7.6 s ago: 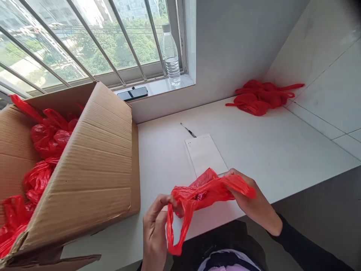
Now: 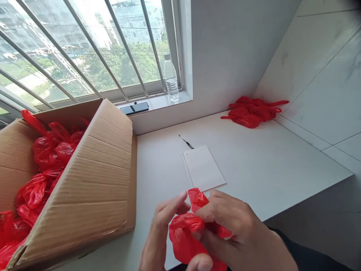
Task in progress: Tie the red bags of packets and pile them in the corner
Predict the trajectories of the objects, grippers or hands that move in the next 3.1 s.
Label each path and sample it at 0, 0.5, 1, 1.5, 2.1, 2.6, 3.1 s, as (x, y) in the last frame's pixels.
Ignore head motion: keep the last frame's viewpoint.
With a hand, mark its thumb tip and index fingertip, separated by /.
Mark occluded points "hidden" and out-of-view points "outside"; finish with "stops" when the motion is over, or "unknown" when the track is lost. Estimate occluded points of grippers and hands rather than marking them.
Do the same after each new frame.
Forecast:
red plastic bag of packets: (193, 233) (193, 215) (184, 205) (188, 213) (189, 212) (192, 218) (195, 211)
right hand: (194, 224)/(193, 233) (209, 210)/(198, 201) (191, 231)/(178, 207) (195, 202)/(179, 191) (194, 218)/(183, 186) (188, 195)/(183, 199) (214, 193)/(206, 186)

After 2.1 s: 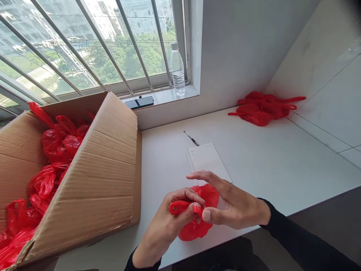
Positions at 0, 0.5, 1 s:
left hand: (202, 204)/(202, 209) (186, 200)/(194, 181) (184, 235)/(186, 212)
right hand: (203, 219)/(190, 185) (195, 194)/(189, 197) (221, 192)/(212, 184)

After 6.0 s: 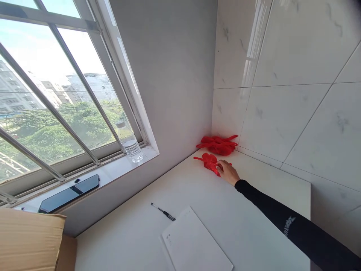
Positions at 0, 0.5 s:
red plastic bag of packets: (211, 163) outside
right hand: (215, 166)/(217, 164) outside

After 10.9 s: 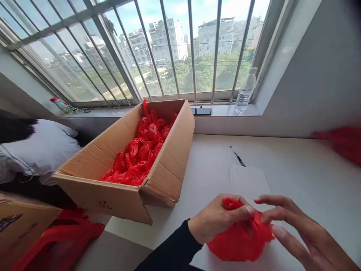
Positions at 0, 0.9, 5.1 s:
red plastic bag of packets: (240, 236) (241, 226) hidden
left hand: (259, 210)/(256, 222) (209, 222)/(216, 205) unknown
right hand: (265, 219)/(254, 211) (270, 215)/(264, 216) (350, 140)/outside

